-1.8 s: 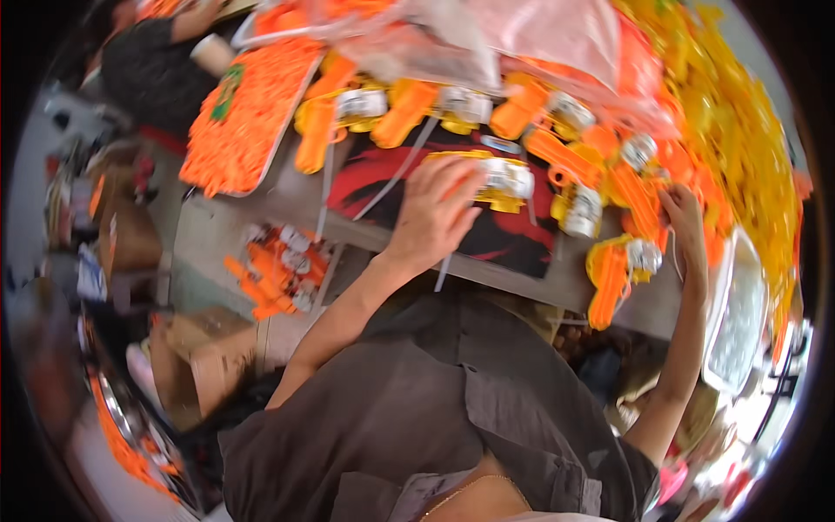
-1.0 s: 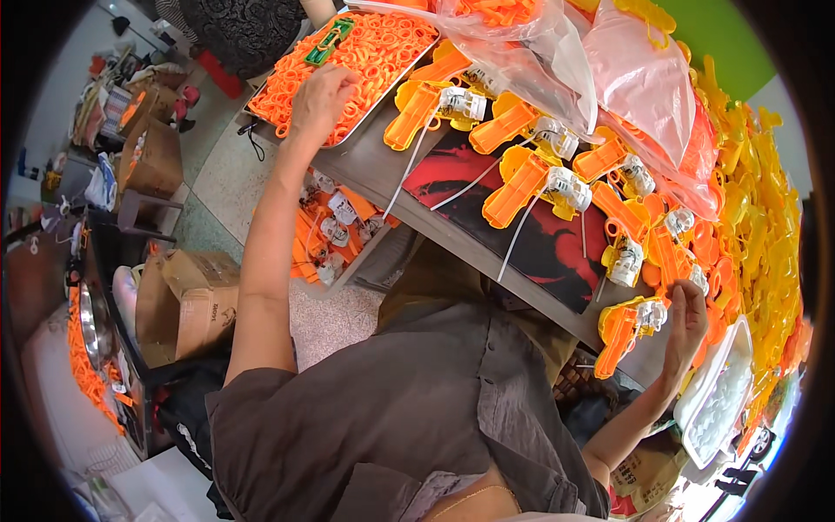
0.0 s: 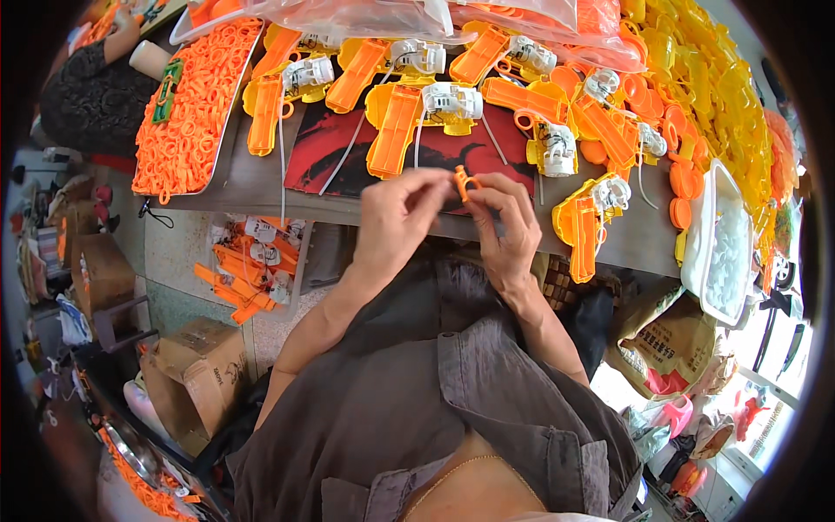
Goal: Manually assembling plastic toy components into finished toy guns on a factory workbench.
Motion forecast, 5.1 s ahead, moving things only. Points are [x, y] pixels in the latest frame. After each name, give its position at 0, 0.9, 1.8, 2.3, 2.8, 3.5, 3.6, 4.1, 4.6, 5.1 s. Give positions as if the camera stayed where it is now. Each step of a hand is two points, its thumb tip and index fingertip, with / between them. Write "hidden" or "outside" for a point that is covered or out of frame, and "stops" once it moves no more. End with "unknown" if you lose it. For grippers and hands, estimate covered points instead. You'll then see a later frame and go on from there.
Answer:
orange and yellow toy gun assembly: [415, 115] [426, 114] [414, 120] [404, 128] [401, 127] [408, 132] [417, 134] [451, 146] [408, 123] [399, 124]
orange and yellow toy gun assembly: [586, 217] [586, 217] [586, 217] [586, 217] [586, 217] [588, 199] [590, 216] [644, 221] stops
orange and yellow toy gun assembly: [538, 117] [538, 117] [538, 117] [538, 117] [538, 117] [538, 117] [538, 117] [538, 117] [534, 115] [574, 176]
small orange ring trigger: [463, 183] hidden hidden hidden hidden [398, 163] stops
left hand: [447, 180]/[447, 181] [414, 122]/[401, 112] [412, 120]/[397, 106] [411, 128]/[406, 118] [401, 144]/[417, 123] [399, 164]/[414, 121] [405, 170]/[424, 128] [447, 181]/[463, 139] [411, 156]/[422, 110] [533, 274]/[555, 217]
right hand: [470, 202]/[476, 191] [431, 155]/[434, 137] [424, 172]/[413, 145] [436, 153]/[434, 115] [430, 149]/[435, 113] [552, 228]/[581, 197] [558, 247]/[587, 218] [599, 195]/[630, 174] [533, 156]/[565, 118] [615, 237]/[622, 159]

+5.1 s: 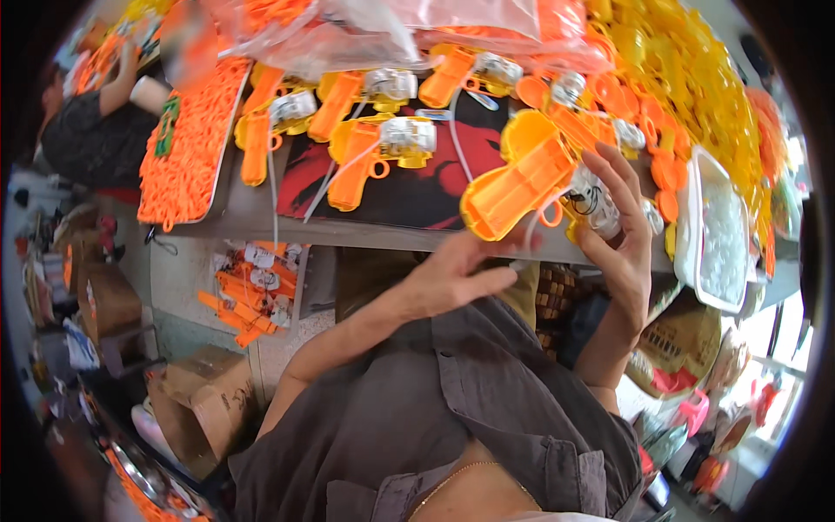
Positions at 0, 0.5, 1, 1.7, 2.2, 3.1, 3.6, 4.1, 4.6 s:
orange and yellow toy gun assembly: [632, 221] [632, 221] [632, 221] [625, 214] [626, 216] [656, 223] stops
orange and yellow toy gun assembly: [538, 180] [477, 165] [488, 162] stops
orange and yellow toy gun assembly: [571, 111] [571, 111] [571, 111] [564, 119] [573, 93] [533, 109] [554, 108] stops
red and yellow handled scissors: [704, 236] [704, 236] [704, 236] [704, 236] [704, 236] [704, 236] [696, 228] [690, 222] [717, 257]
left hand: [511, 279]/[530, 224] [360, 198]/[363, 162] [422, 176]/[435, 154] [537, 116]/[530, 100] [540, 64]/[560, 47] [513, 75]/[535, 73] [578, 146]/[594, 135] [584, 236]/[610, 224] [602, 255]/[615, 236]
right hand: [590, 235]/[588, 159] [526, 175]/[499, 136] [591, 184]/[596, 149] [619, 208]/[628, 191] [628, 204]/[635, 185] [600, 160]/[604, 152] [700, 217]/[712, 207] [686, 242]/[690, 237] [716, 280]/[718, 274]

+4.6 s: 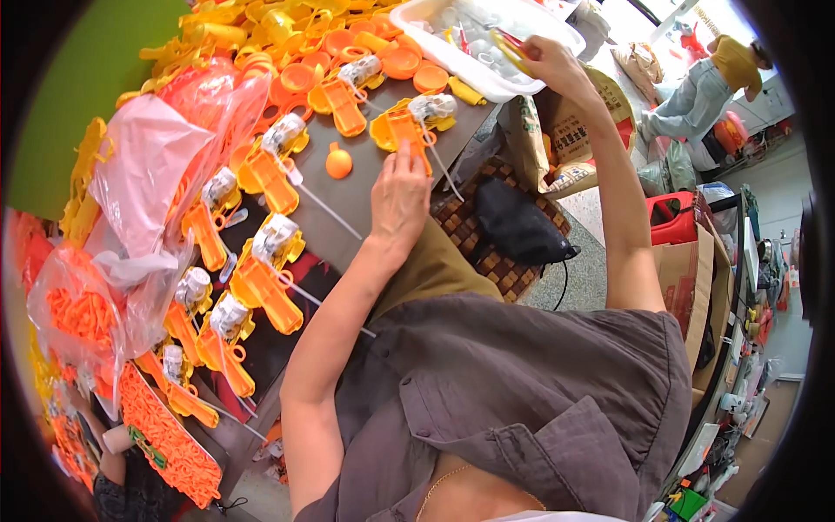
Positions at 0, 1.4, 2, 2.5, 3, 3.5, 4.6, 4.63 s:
red and yellow handled scissors: [506, 47] [458, 226] [454, 234] [453, 233] [443, 212] [451, 190] [432, 184] [429, 182]
left hand: [427, 179]/[417, 157] [419, 175]/[415, 171] [426, 183]/[417, 180] [426, 185]/[418, 184] [359, 110]/[357, 99] [340, 92]/[340, 98] [361, 141]/[351, 145] [362, 142]/[353, 145]
right hand: [527, 60]/[524, 53] [455, 226]/[448, 248] [448, 228]/[443, 250] [444, 229]/[442, 251] [432, 213]/[441, 232] [440, 192]/[451, 214] [428, 157]/[422, 207] [426, 155]/[420, 205]

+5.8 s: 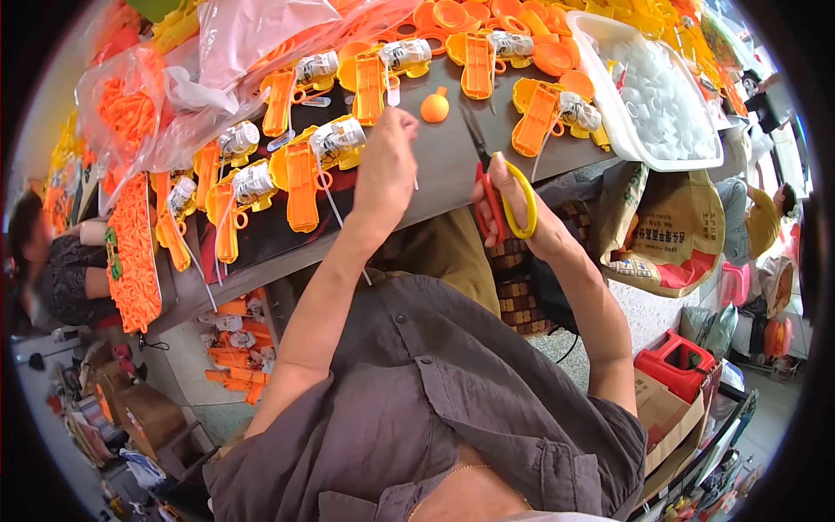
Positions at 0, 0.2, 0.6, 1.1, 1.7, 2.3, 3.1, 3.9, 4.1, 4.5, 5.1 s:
orange and yellow toy gun assembly: [312, 167] [312, 167] [312, 167] [312, 167] [312, 167] [312, 167] [312, 167] [312, 167] [312, 167] [312, 167] [326, 176]
red and yellow handled scissors: [496, 180] [471, 181] [441, 200] [419, 198] [414, 199] [393, 279] [383, 292] [383, 294] [386, 295] [387, 294] [533, 199]
bunch of clear tube offcuts: hidden hidden hidden hidden hidden [299, 241] [327, 245] [326, 251] [330, 246] [324, 249] hidden
left hand: [427, 129]/[419, 124] [403, 138]/[387, 135] [395, 139]/[382, 142] [387, 146]/[378, 140] [384, 148]/[377, 140] [298, 246]/[303, 246] [338, 244]/[328, 240] [339, 245]/[324, 244] [339, 249]/[328, 247] [337, 252]/[324, 248] [309, 195]/[298, 168]
right hand: [505, 148]/[483, 196] [475, 156]/[459, 206] [441, 170]/[425, 222] [415, 171]/[406, 222] [409, 175]/[405, 221] [384, 275]/[389, 301] [367, 295]/[381, 311] [369, 297]/[388, 312] [370, 301]/[391, 310] [370, 303]/[397, 309] [520, 190]/[525, 197]

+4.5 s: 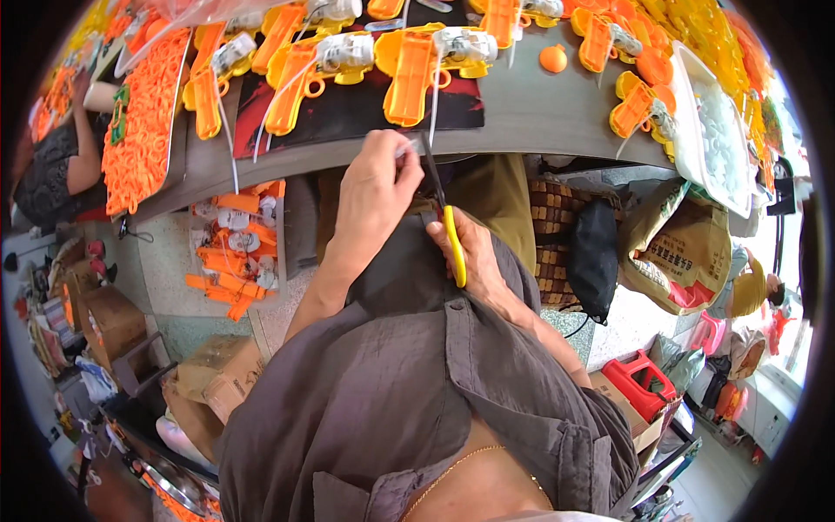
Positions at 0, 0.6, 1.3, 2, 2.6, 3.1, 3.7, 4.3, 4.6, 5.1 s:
orange and yellow toy gun assembly: [311, 68] [311, 68] [311, 68] [311, 68] [311, 68] [311, 68] [316, 77] [425, 32] stops
orange and yellow toy gun assembly: [425, 65] [435, 74] [560, 86] stops
red and yellow handled scissors: [446, 219] [605, 175] [613, 140] [399, 85] [394, 81] [404, 92] [459, 143] [457, 178] [439, 186] [433, 188]
small orange ring trigger: [313, 86] [313, 86] [313, 86] [313, 86] [313, 86] [313, 86] [322, 102] [438, 45] stops
bunch of clear tube offcuts: [403, 149] hidden hidden [367, 21] [371, 27] hidden hidden hidden [361, 89] [389, 110]
left hand: [418, 156]/[405, 148] [401, 89]/[400, 58] [433, 22]/[410, 22] [382, 27]/[365, 37] [382, 33]/[368, 32] outside [314, 103]/[282, 85] [400, 44]/[370, 42] [380, 92]/[364, 81] [404, 112]/[396, 105]
right hand: [429, 224]/[447, 239] [598, 162]/[598, 170] [609, 130]/[581, 136] [404, 55]/[373, 112] [398, 54]/[373, 108] [414, 64]/[390, 111] [462, 124]/[436, 167] [456, 162]/[434, 195] [438, 171]/[419, 205] [427, 173]/[410, 208]

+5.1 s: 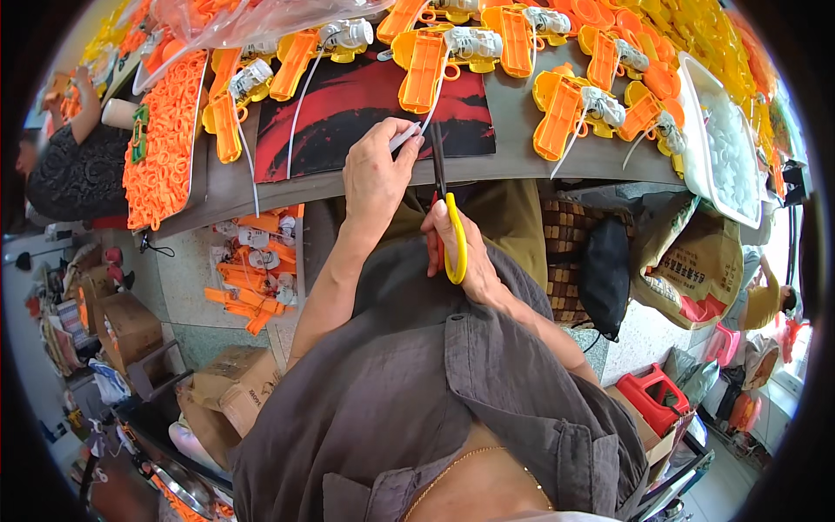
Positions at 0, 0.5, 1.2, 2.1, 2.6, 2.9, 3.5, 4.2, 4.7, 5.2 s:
orange and yellow toy gun assembly: [232, 107] [232, 107] [232, 107] [232, 107] [232, 107] [232, 107] [232, 107] [235, 105] [237, 103] [281, 117]
orange and yellow toy gun assembly: [313, 51] [313, 51] [313, 51] [313, 51] [313, 51] [313, 51] [313, 51] [313, 51] [313, 51] [345, 63]
red and yellow handled scissors: [446, 211] [439, 202] [367, 192] [304, 170] [295, 206] [287, 215] [283, 214] [329, 166] [332, 67] [365, 42]
bunch of clear tube offcuts: [403, 136] [409, 138] [282, 109] [285, 111] [250, 167] [245, 173] [243, 178] [314, 302] hidden hidden
left hand: [417, 138]/[410, 130] [423, 139]/[414, 139] [289, 113]/[283, 121] [291, 114]/[280, 121] [259, 163]/[251, 173] [253, 170]/[249, 179] [250, 176]/[249, 184] [323, 303]/[314, 296] [240, 125]/[222, 102] [295, 118]/[270, 88]
right hand: [439, 198]/[425, 230] [435, 190]/[421, 226] [359, 169]/[357, 218] [291, 148]/[297, 194] [277, 186]/[295, 233] [265, 204]/[293, 243] [262, 207]/[292, 242] [315, 137]/[325, 188] [322, 91]/[350, 64] [383, 41]/[376, 31]

